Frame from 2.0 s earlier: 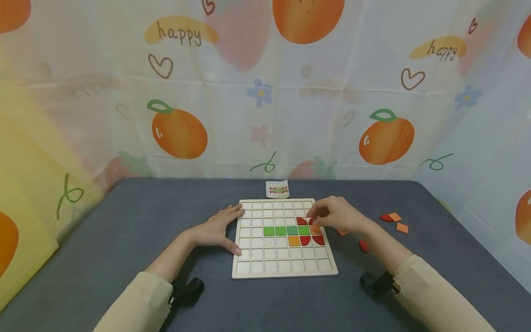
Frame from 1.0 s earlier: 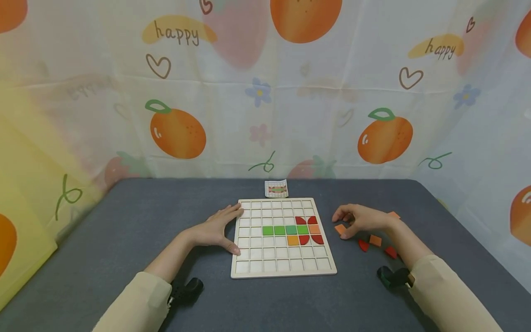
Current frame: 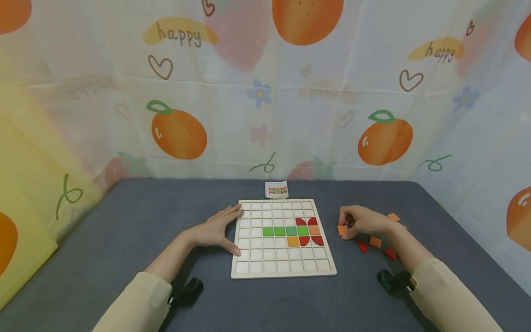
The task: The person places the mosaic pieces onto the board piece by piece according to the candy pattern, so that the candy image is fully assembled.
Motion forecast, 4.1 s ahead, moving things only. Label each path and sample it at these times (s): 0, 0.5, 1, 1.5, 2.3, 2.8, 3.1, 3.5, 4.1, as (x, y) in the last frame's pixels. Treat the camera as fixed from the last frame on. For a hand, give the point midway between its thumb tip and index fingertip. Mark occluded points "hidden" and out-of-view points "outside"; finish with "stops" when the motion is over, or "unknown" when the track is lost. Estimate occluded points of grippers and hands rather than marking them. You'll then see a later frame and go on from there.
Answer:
orange square tile: (342, 230) (334, 221) (308, 225) (282, 235) (281, 242) stops
right hand: (336, 231) (325, 220) (298, 224) (274, 231) (273, 238) (273, 240) (275, 230) (289, 217) (340, 200)

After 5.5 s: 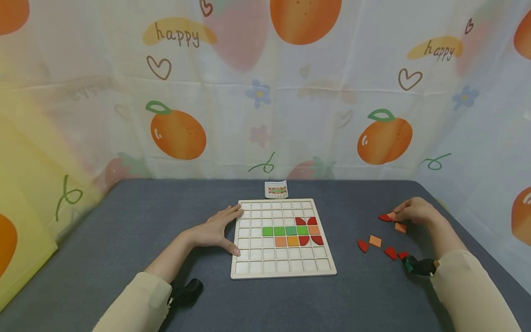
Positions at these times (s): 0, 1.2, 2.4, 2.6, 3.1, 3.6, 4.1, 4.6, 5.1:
orange square tile: (392, 216) (380, 201) (307, 209) (297, 214) (291, 220) stops
right hand: (387, 217) (373, 197) (301, 206) (292, 211) (285, 216) (284, 218) (284, 219) (284, 216) (300, 202)

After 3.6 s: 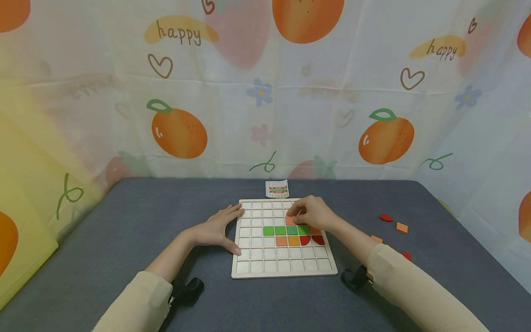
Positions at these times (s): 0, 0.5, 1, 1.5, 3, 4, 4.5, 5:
orange square tile: (402, 227) (402, 227) (402, 227) (402, 227) (401, 227) (401, 222) (383, 213) (352, 209)
right hand: (285, 217) (285, 219) (285, 215) (301, 201) (392, 223) (392, 222) (373, 208) (344, 206)

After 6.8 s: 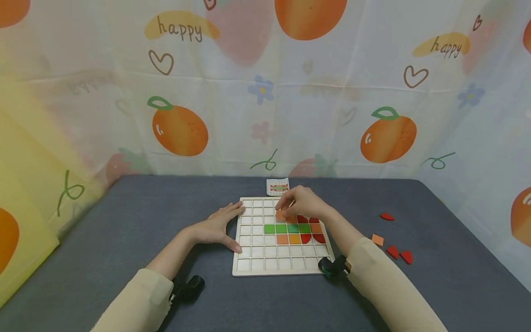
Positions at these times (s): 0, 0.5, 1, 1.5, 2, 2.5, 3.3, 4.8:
red quarter-circle tile: (387, 217) (387, 217) (387, 217) (387, 217) (387, 217) (387, 217) (387, 216) (369, 200)
right hand: (275, 211) (273, 215) (273, 217) (273, 213) (291, 198) (332, 195) (378, 214) (358, 201)

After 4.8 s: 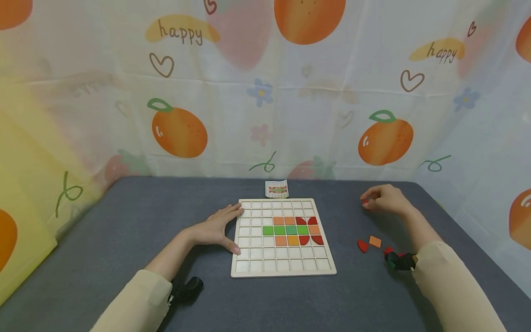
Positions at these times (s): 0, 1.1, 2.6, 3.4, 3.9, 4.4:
red quarter-circle tile: (367, 202) (301, 207) (267, 221) stops
right hand: (356, 202) (295, 204) (263, 217) (264, 220) (264, 221) (272, 201)

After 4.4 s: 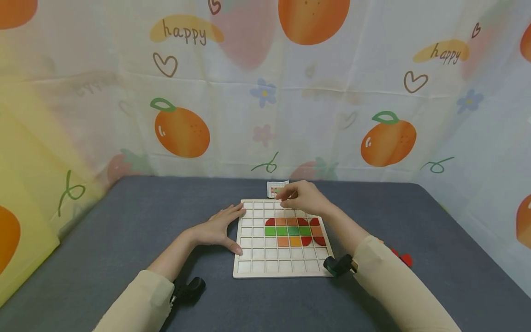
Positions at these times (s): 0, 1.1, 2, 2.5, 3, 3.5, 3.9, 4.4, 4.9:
red quarter-circle tile: (367, 246) (367, 246) (363, 242) (355, 226) (325, 221) (297, 224) (279, 231) (272, 238) (272, 240)
right hand: (274, 202) (355, 242) (356, 242) (343, 231) (316, 224) (288, 228) (270, 228) (264, 236) (263, 238)

